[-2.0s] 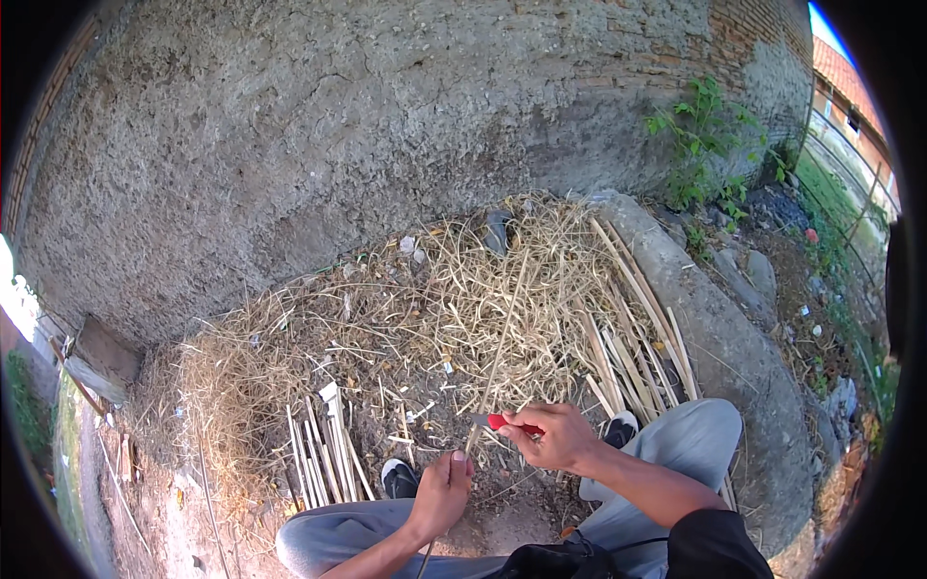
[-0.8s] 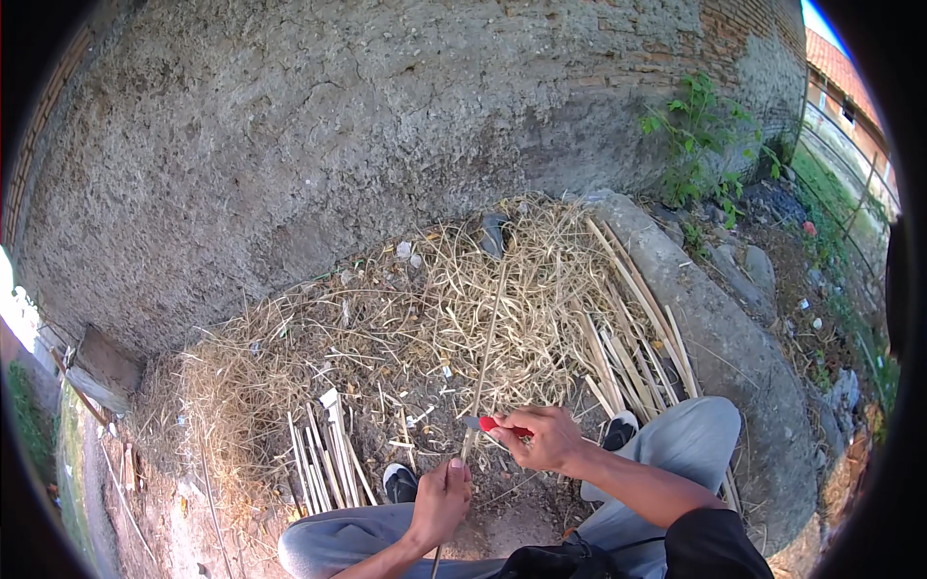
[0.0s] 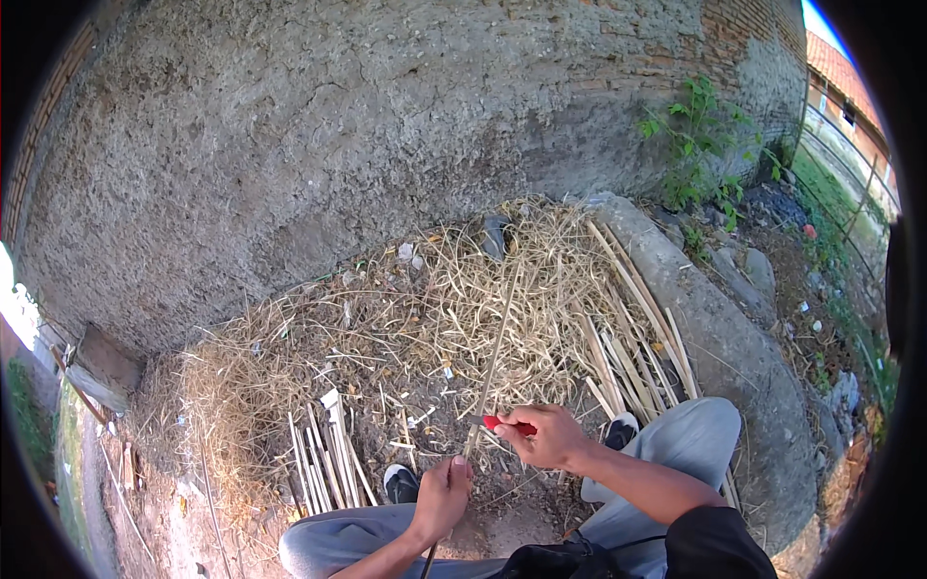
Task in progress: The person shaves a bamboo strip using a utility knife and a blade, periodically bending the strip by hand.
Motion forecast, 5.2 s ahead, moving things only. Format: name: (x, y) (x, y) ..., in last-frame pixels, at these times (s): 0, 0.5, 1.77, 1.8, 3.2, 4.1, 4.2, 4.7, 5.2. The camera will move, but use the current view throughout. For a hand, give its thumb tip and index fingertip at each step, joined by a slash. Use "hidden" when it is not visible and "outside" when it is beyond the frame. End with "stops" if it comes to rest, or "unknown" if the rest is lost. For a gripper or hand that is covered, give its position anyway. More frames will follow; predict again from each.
long bamboo strip: (475, 423) (475, 428) (434, 447) (439, 436) (472, 414) (475, 417) (489, 429) (484, 459) (469, 488)
red utility knife: (508, 426) (506, 426) (570, 344) (562, 354) (497, 435) (501, 428) (527, 389) (552, 351) (555, 349)
left hand: (459, 458)/(467, 476) (459, 462)/(470, 486) (423, 483)/(437, 489) (423, 476)/(440, 486) (455, 457)/(474, 467) (459, 464)/(474, 477) (466, 479)/(481, 491) (460, 510)/(466, 515) (430, 548)/(433, 570)
right hand: (499, 433)/(508, 427) (497, 432)/(506, 428) (570, 326)/(567, 327) (551, 342)/(550, 340) (491, 441)/(492, 431) (496, 433)/(499, 426) (520, 398)/(523, 394) (545, 356)/(550, 352) (549, 351)/(551, 353)

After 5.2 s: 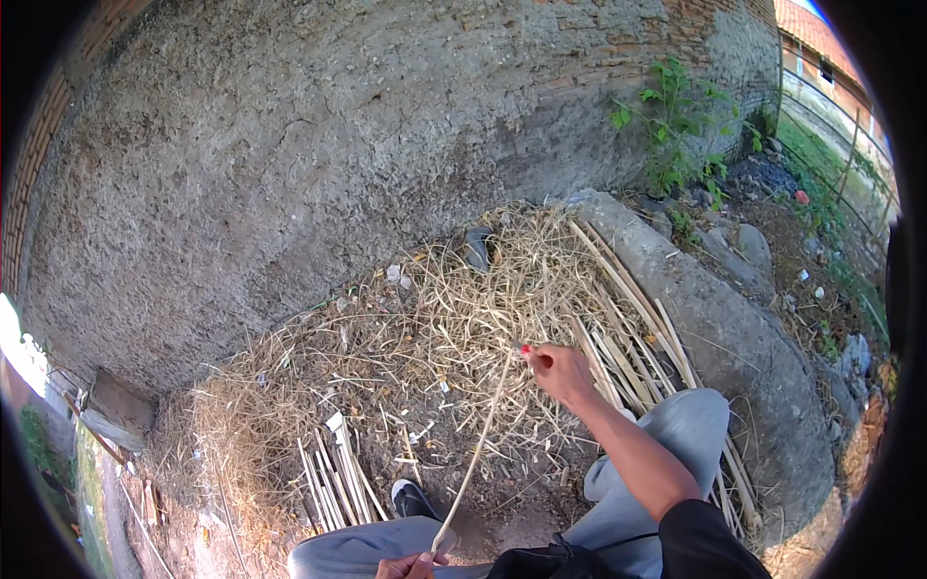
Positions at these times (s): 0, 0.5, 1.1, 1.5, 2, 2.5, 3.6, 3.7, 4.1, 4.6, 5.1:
long bamboo strip: (459, 496) (419, 496) (416, 455) (417, 395) (422, 385) (449, 350) (440, 364) (439, 366) (434, 374) (436, 359) (444, 363)
red utility knife: (537, 356) (533, 378) (583, 318) (617, 306) (577, 328) (615, 284) (624, 280) (624, 277) (622, 277) (633, 273) (648, 275)
left hand: (425, 554)/(430, 574) (395, 538)/(415, 545) (382, 474)/(391, 495) (386, 410)/(385, 411) (414, 389)/(406, 386) (396, 389)/(370, 353) (378, 400)/(361, 396) (373, 402)/(360, 398) (372, 409)/(361, 406) (370, 402)/(359, 394) (383, 397)/(365, 402)
right hand: (531, 358)/(534, 360) (522, 352)/(520, 368) (566, 291)/(553, 294) (596, 273)/(597, 273) (583, 274)/(565, 285) (626, 236)/(610, 247) (641, 240)/(619, 244) (639, 236)/(618, 242) (633, 234)/(613, 242) (659, 230)/(639, 237) (689, 238)/(669, 245)

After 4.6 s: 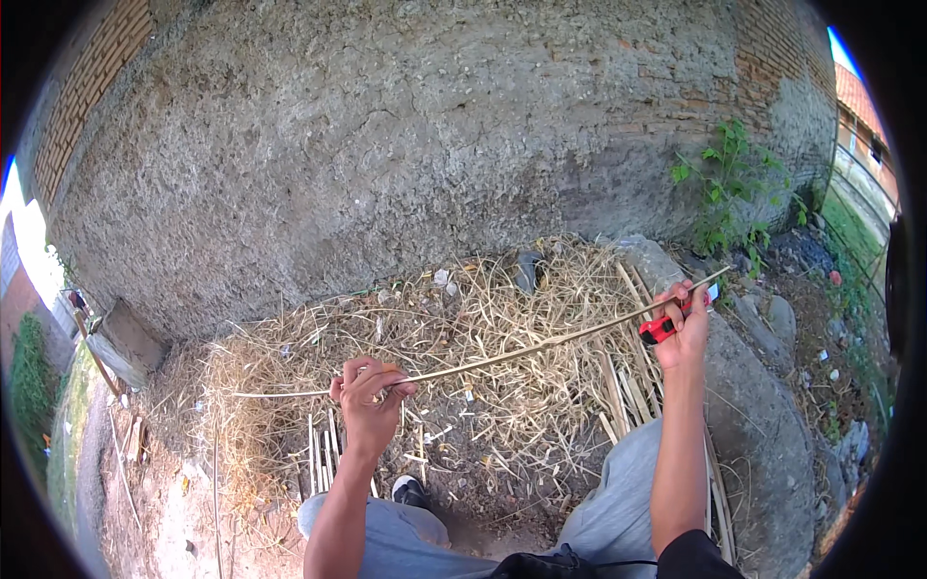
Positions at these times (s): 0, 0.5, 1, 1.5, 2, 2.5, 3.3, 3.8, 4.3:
long bamboo strip: (490, 360) (496, 366) (489, 366) (567, 331) (588, 320) (524, 321) (505, 342) (497, 352) (492, 359)
red utility knife: (675, 317) (687, 322) (601, 366) (592, 353) (632, 325) (570, 350) (516, 406) (507, 412) (510, 404)
left hand: (414, 390)/(406, 380) (429, 388)/(413, 389) (443, 390)/(436, 396) (450, 415)/(433, 370) (435, 423)/(429, 426) (477, 428)/(492, 438) (464, 458)/(474, 470) (453, 471)/(462, 485) (457, 486)/(465, 496)
right hand: (704, 282)/(686, 285) (728, 294)/(710, 297) (599, 327)/(587, 331) (572, 331)/(567, 326) (623, 293)/(617, 290) (566, 349)/(567, 324) (509, 411)/(514, 406) (500, 418)/(502, 409) (499, 415)/(503, 407)

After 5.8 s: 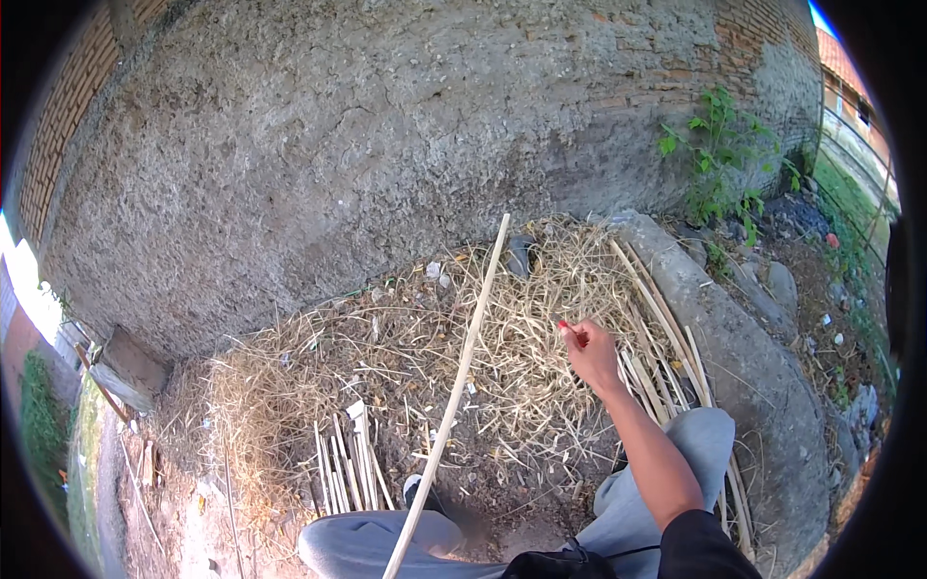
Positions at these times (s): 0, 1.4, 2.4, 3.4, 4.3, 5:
long bamboo strip: (449, 413) (491, 383) (479, 356) (472, 354) (452, 367) (518, 357)
red utility knife: (574, 334) (533, 374) (507, 424) (494, 454) (480, 451) (582, 316)
left hand: outside (450, 510)/(459, 522) (454, 496)/(464, 500) (465, 482)/(476, 477) (456, 492)/(464, 488) (481, 506)/(489, 519)
right hand: (569, 329)/(575, 336) (525, 375)/(525, 378) (497, 432)/(505, 423) (485, 462)/(488, 453) (471, 458)/(473, 451) (576, 313)/(577, 315)

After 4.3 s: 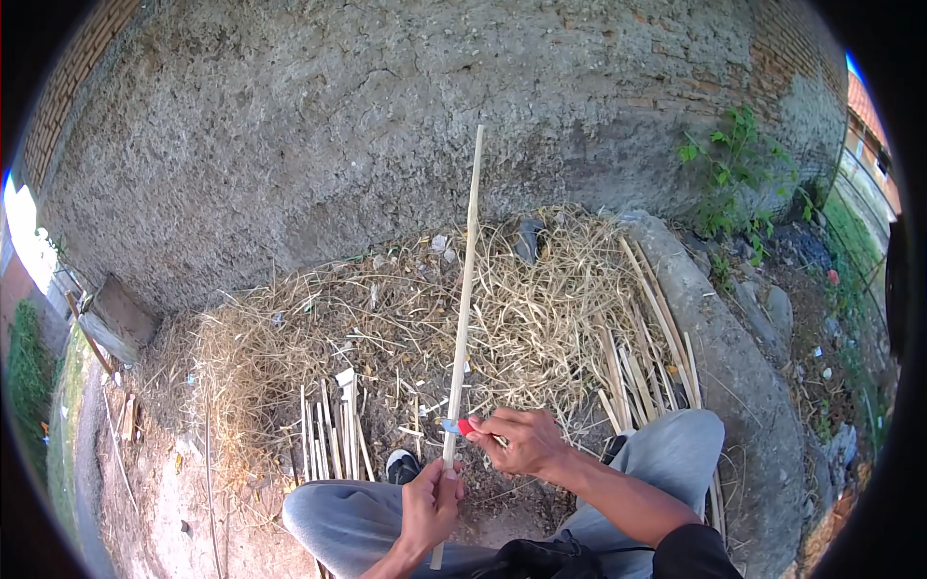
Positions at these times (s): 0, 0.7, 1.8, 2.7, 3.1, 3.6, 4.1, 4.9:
long bamboo strip: (462, 340) (532, 338) (509, 343) (532, 341) (513, 348) (486, 392) (485, 426) (467, 439)
red utility knife: (482, 431) (600, 305) (560, 362) (551, 354) (532, 371) (527, 377) (543, 354) (537, 363)
left hand: (452, 472)/(460, 468) (477, 489)/(483, 503) (449, 473)/(467, 482) (470, 428)/(485, 437) (466, 445)/(477, 461) (464, 460)/(470, 483) (458, 492)/(461, 510) (433, 488)/(436, 506)
right hand: (473, 437)/(475, 430) (594, 301)/(594, 304) (523, 365)/(532, 368) (521, 350)/(516, 344) (522, 379)/(540, 370) (523, 376)/(525, 378) (541, 351)/(539, 355) (534, 361)/(531, 364)

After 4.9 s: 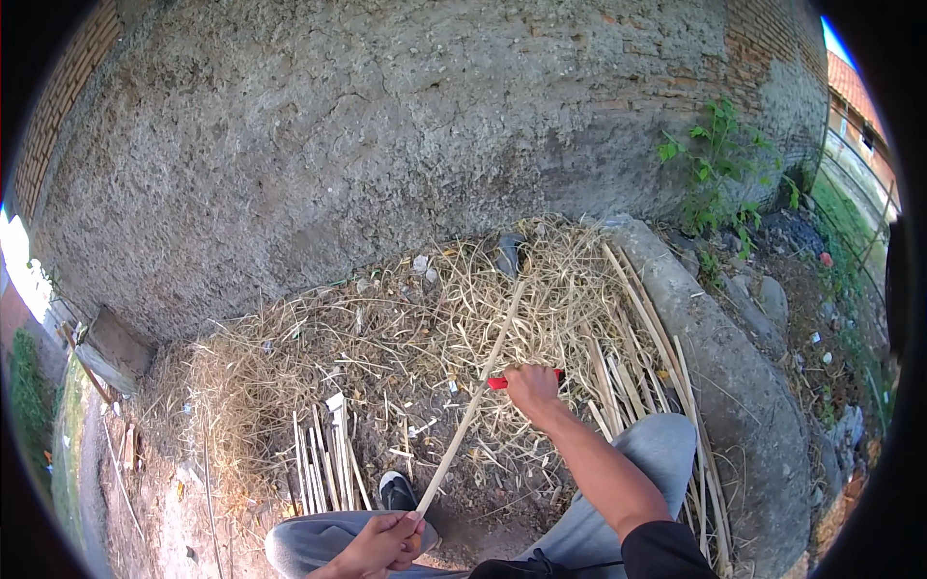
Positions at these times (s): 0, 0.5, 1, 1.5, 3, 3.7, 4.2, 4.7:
long bamboo strip: (445, 463) (439, 472) (434, 463) (406, 414) (316, 413) (293, 409) (287, 416) (284, 415)
red utility knife: (519, 381) (513, 388) (507, 379) (497, 395) (673, 508) (670, 504) hidden hidden
left hand: (413, 512)/(417, 528) (413, 515)/(417, 537) (396, 521)/(401, 533) (385, 510)/(398, 528) (281, 527)/(286, 532) (276, 519)/(288, 528) stops
right hand: (515, 379)/(513, 382) (507, 384)/(506, 386) (502, 386)/(501, 386) (461, 395)/(485, 401) (671, 506)/(672, 507) (672, 510)/(673, 513) (642, 472)/(645, 460) (612, 451)/(615, 435)

